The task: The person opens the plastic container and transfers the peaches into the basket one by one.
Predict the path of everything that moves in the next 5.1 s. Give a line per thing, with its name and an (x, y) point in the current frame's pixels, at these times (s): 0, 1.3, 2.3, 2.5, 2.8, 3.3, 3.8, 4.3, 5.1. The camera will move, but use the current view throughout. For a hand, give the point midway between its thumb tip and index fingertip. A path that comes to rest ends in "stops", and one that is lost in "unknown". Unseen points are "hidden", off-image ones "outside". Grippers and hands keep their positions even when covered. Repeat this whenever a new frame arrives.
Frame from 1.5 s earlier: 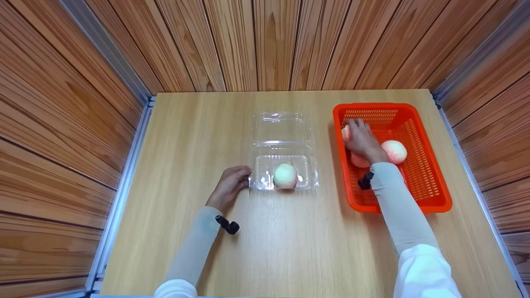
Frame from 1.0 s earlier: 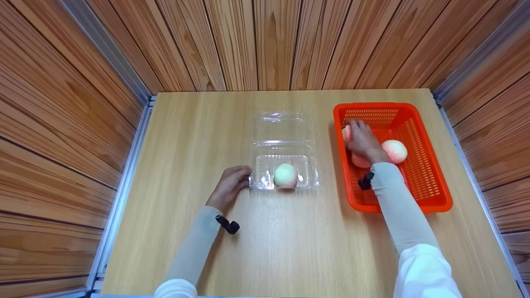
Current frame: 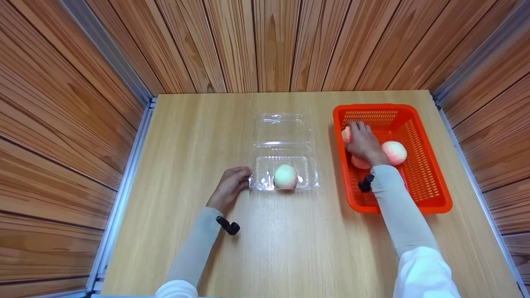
right hand: (351, 135) (351, 131) (348, 127) (348, 127) (348, 126) (344, 126) (337, 125) (331, 126) (321, 127)

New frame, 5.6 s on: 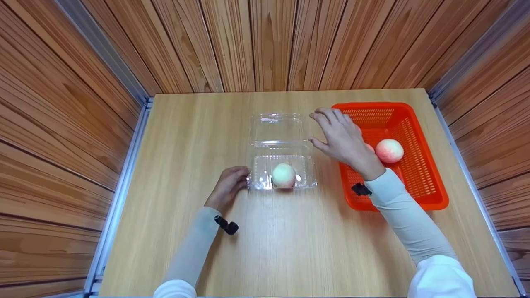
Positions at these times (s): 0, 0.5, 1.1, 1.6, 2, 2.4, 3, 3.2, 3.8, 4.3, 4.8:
right hand: (315, 128) (309, 134) (301, 137) (293, 141) (288, 145) (285, 148) (282, 152) (281, 154) (280, 159) (277, 164) (276, 166)

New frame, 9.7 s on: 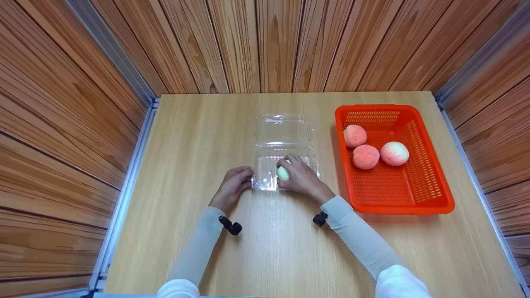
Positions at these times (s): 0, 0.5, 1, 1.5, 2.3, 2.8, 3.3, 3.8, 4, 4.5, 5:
pale green-white peach: (288, 172) (288, 172) (289, 171) (288, 171) (288, 169) (287, 168) (287, 167) (286, 166) (286, 165) (288, 164) (292, 160)
right hand: (281, 176) (282, 176) (282, 175) (281, 174) (281, 172) (281, 171) (280, 170) (280, 169) (280, 169) (281, 167) (283, 165)

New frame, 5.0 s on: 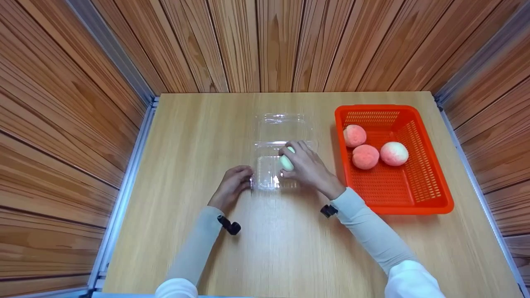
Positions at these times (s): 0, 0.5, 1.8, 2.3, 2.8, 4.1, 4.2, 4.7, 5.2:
pale green-white peach: (291, 160) (294, 158) (304, 152) (307, 152) (311, 149) (323, 141) (325, 141) (330, 139) (335, 137)
right hand: (283, 164) (287, 162) (297, 156) (300, 155) (305, 152) (316, 144) (317, 144) (322, 142) (329, 140)

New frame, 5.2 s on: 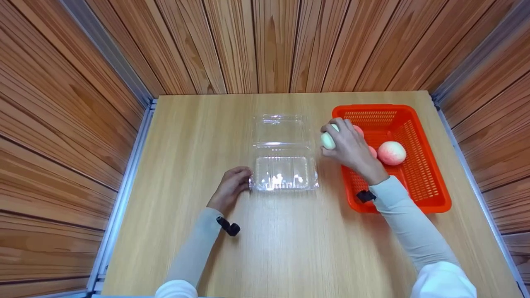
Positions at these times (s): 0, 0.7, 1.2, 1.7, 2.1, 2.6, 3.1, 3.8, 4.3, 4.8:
pale green-white peach: (332, 137) (339, 135) (345, 133) (347, 131) (350, 130) (354, 129) (357, 129) (364, 129) (368, 129) (370, 128)
right hand: (327, 140) (333, 138) (337, 136) (341, 134) (343, 133) (348, 131) (351, 130) (357, 131) (362, 131) (364, 132)

